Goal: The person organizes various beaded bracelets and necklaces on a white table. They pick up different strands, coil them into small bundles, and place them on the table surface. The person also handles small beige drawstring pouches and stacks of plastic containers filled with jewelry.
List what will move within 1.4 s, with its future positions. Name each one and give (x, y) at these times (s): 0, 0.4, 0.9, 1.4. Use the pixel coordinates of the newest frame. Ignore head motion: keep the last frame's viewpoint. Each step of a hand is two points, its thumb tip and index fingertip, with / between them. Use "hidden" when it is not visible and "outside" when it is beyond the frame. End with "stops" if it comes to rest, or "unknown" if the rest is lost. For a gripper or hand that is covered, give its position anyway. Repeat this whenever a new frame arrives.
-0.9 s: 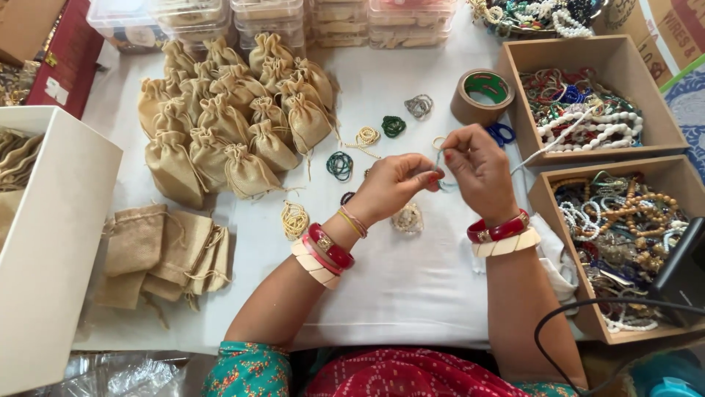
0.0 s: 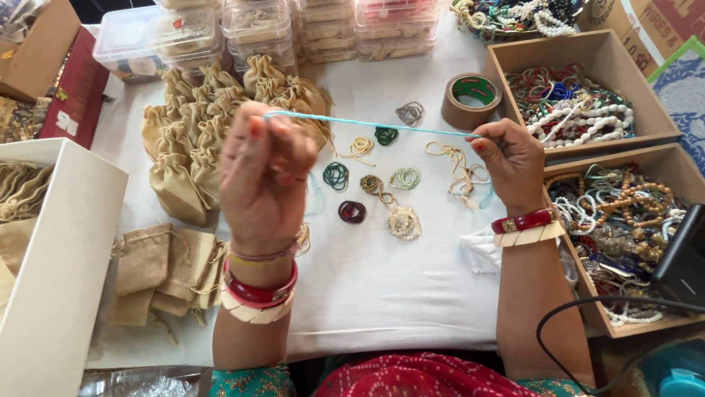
light blue bead strand: (369, 124) (326, 118) (384, 198) (429, 212)
left hand: (258, 128)/(277, 129) (177, 129)/(210, 131) (309, 132)/(325, 128) (445, 227)/(422, 208)
right hand: (474, 142)/(475, 138) (480, 139)/(473, 134) (470, 157)/(461, 153) (444, 195)/(440, 184)

